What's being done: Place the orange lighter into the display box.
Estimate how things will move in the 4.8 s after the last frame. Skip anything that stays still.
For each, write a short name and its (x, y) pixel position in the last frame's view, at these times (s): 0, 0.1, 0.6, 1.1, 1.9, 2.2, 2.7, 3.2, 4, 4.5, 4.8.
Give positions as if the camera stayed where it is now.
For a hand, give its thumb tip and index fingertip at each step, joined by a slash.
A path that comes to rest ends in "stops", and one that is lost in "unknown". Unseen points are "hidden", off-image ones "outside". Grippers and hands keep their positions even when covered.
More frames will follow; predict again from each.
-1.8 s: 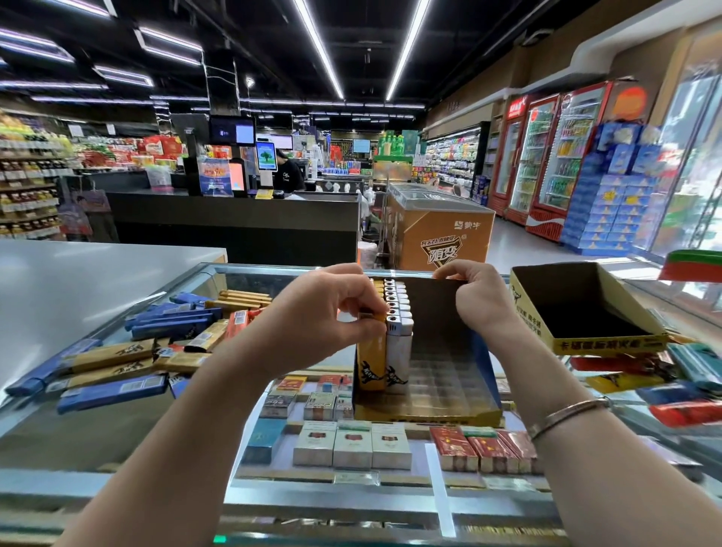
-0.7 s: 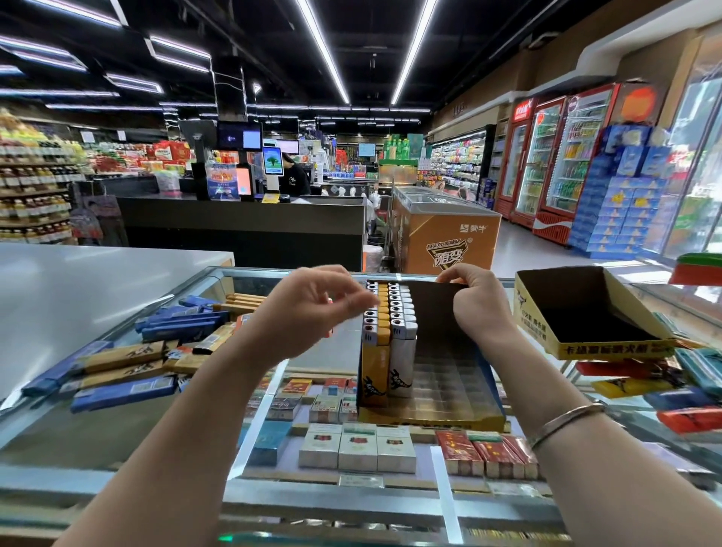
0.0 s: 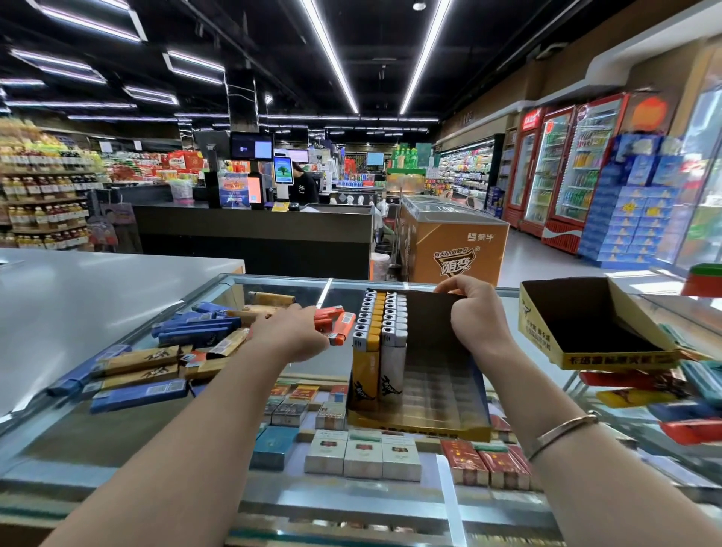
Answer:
orange lighter: (323, 321) (327, 321) (317, 295) (333, 256) (453, 271) (425, 310) (415, 319) (414, 311) stops
orange lighter: hidden hidden (303, 302) (324, 280) (317, 302) (342, 282) (340, 267) (358, 251) (442, 282) (417, 314) (417, 315)
orange lighter: hidden hidden (299, 317) (315, 277) (307, 268) (335, 272) (332, 267) (301, 262) (349, 289) stops
left hand: (324, 342)/(318, 319) (329, 347)/(326, 317) (334, 304)/(322, 283) (332, 242)/(325, 233) (346, 248)/(336, 263) (364, 279)/(355, 264) (351, 263)/(355, 256) (331, 242)/(333, 242) (380, 290)/(380, 289) (381, 294)/(384, 296) (382, 295)/(384, 296)
right hand: (464, 312)/(432, 292) (463, 310)/(433, 291) (458, 305)/(432, 292) (361, 292)/(358, 271) (467, 236)/(460, 220) (422, 294)/(412, 278) (417, 303)/(406, 299) (399, 274)/(398, 258) (437, 265)/(440, 251) (422, 287)/(411, 276) (421, 287)/(413, 293)

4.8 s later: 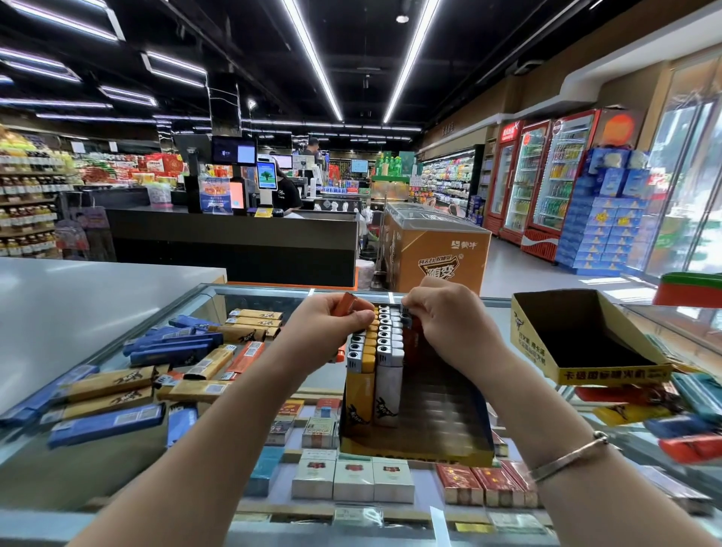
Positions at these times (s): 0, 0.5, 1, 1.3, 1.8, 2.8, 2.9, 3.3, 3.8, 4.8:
orange lighter: (343, 308) (345, 307) (319, 300) (345, 283) (436, 278) (412, 346) stops
orange lighter: hidden hidden hidden hidden hidden hidden hidden (321, 324) (321, 324) (338, 315)
left hand: (375, 311)/(377, 312) (375, 309)/(378, 312) (310, 250)/(335, 270) (338, 261)/(333, 269) (386, 295)/(388, 279) (396, 330)/(408, 316) (386, 319)/(399, 308) (316, 332)/(315, 316) (321, 333)/(311, 307) (341, 330)/(330, 325)
right hand: (414, 301)/(406, 308) (414, 306)/(396, 303) (406, 288)/(396, 279) (363, 310)/(362, 273) (452, 247)/(454, 250) (406, 325)/(401, 323) (402, 317)/(402, 318) (421, 308)/(416, 311) stops

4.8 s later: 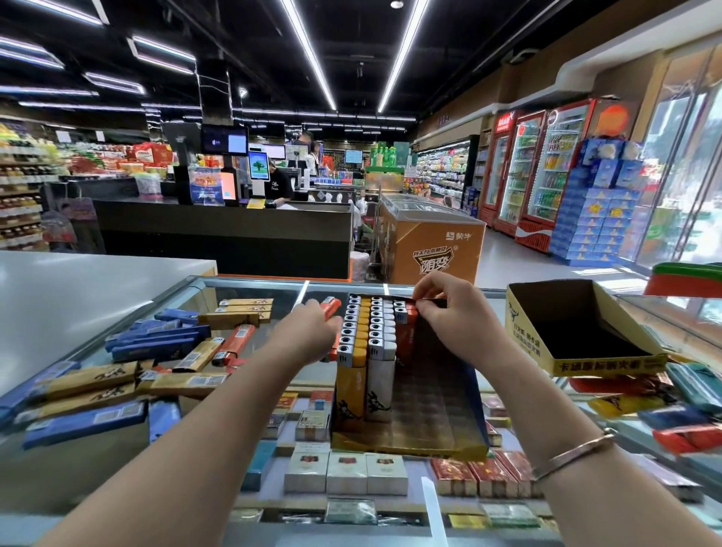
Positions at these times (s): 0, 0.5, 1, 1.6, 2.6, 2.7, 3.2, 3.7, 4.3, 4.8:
orange lighter: (329, 308) (318, 304) (256, 319) (263, 275) (404, 251) (431, 254) (409, 336) (406, 349) (407, 346) (408, 343)
orange lighter: (333, 344) (320, 311) (306, 305) (282, 295) (319, 278) (318, 286) (335, 282) (331, 276) (350, 285) (430, 278)
orange lighter: hidden hidden hidden (271, 287) (306, 258) (305, 261) (310, 266) (291, 261) (307, 281) (311, 288)
left hand: (333, 323)/(322, 318) (319, 335)/(306, 310) (246, 341)/(233, 327) (304, 300)/(291, 291) (348, 263)/(338, 257) (338, 264)/(335, 260) (341, 269)/(352, 260) (318, 254)/(331, 254) (337, 265)/(342, 251) (318, 249)/(343, 259)
right hand: (418, 297)/(411, 298) (418, 297)/(411, 299) (418, 297)/(411, 298) (416, 296)/(409, 298) (430, 237)/(424, 234) (461, 225)/(455, 231) (407, 326)/(402, 306) (402, 327)/(396, 319) (359, 316)/(336, 288) (423, 255)/(423, 242)

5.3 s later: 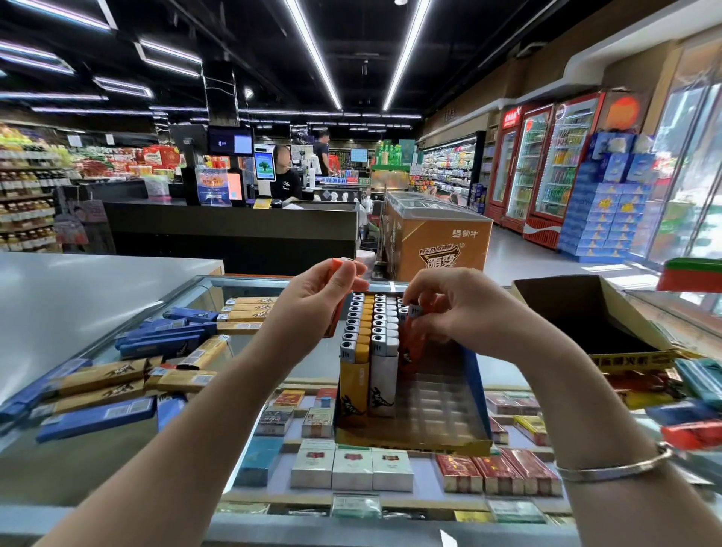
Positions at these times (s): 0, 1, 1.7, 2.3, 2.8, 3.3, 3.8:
orange lighter: (413, 334) (410, 349) (410, 349) (410, 349) hidden hidden hidden
orange lighter: (334, 297) (344, 264) (375, 282) (434, 324) (410, 352) (388, 360) (388, 360)
cardboard lighter display box: (413, 379) (413, 379) (413, 379) (413, 379) (413, 379) (413, 378) (387, 373)
left hand: (351, 264)/(370, 271) (352, 262)/(368, 256) (366, 310)/(379, 246) (391, 327)/(406, 309) (391, 325)/(406, 319) (387, 323)/(403, 318) (349, 301)/(360, 298)
right hand: (406, 326)/(400, 307) (396, 293)/(402, 296) (393, 278)/(390, 268) (423, 300)/(416, 288) (410, 328)/(403, 329) (395, 328)/(400, 296) (369, 320)/(375, 293)

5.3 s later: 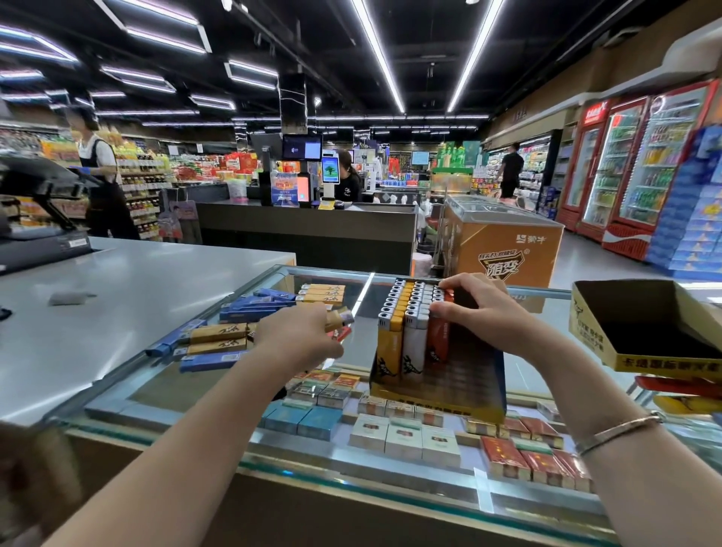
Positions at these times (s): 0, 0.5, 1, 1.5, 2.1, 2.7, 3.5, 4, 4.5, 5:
orange lighter: (341, 334) (334, 333) (356, 296) (382, 249) (418, 269) (399, 267) (411, 236) (407, 250) (477, 215) (455, 312)
tan lighter: (336, 320) (325, 325) (343, 325) (406, 249) (457, 267) (462, 308) stops
tan lighter: hidden hidden (333, 328) (369, 230) (399, 245) (376, 252) (384, 249) (371, 242) (376, 257) (396, 268)
left hand: (341, 342)/(327, 331) (336, 349)/(322, 332) (338, 337)/(337, 328) (403, 255)/(386, 245) (431, 260)/(416, 258) (404, 250)/(413, 253) (416, 249)/(423, 237) (406, 242)/(411, 252) (402, 252)/(411, 254) (413, 278)/(422, 277)
right hand: (427, 302)/(434, 284) (428, 303)/(435, 286) (426, 304)/(434, 286) (443, 267)/(435, 270) (464, 251)/(461, 245) (462, 294)/(452, 281) (462, 255)/(457, 242) (408, 293)/(415, 257) (497, 236)/(499, 223) (455, 291)/(443, 281)

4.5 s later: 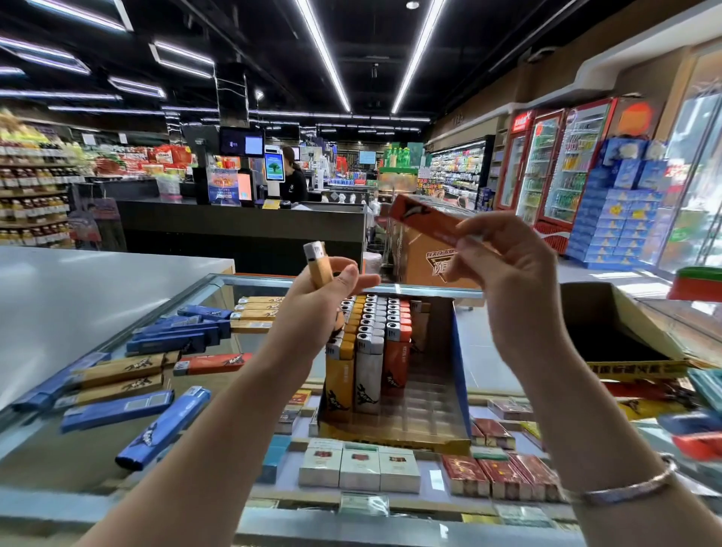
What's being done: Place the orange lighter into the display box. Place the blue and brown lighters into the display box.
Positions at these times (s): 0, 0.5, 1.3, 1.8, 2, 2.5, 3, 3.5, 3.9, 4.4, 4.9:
orange lighter: (434, 223) (414, 334) (395, 369) stops
tan lighter: (322, 274) (344, 285) (344, 279) (377, 298) (437, 254) (420, 318) (419, 330) (419, 331) hidden hidden hidden
blue lighter: (165, 427) (165, 427) (165, 427) (165, 427) (165, 427) (165, 427) (165, 427) (165, 427) (165, 427) (165, 427) (165, 444)
left hand: (352, 265)/(362, 266) (366, 292)/(375, 292) (367, 275)/(375, 287) (398, 312)/(398, 320) (398, 315)/(406, 296) (399, 320)/(412, 315) (396, 319)/(409, 313) (361, 280)/(373, 281) (236, 364)/(254, 318) (239, 393)/(236, 340) (197, 398)/(203, 369)
right hand: (456, 246)/(459, 232) (413, 309)/(400, 301) (386, 335)/(375, 329) (387, 306)/(384, 281) (461, 239)/(466, 225) (421, 296)/(414, 284) (418, 312)/(418, 304) (407, 314)/(410, 298) (402, 313)/(404, 297) stops

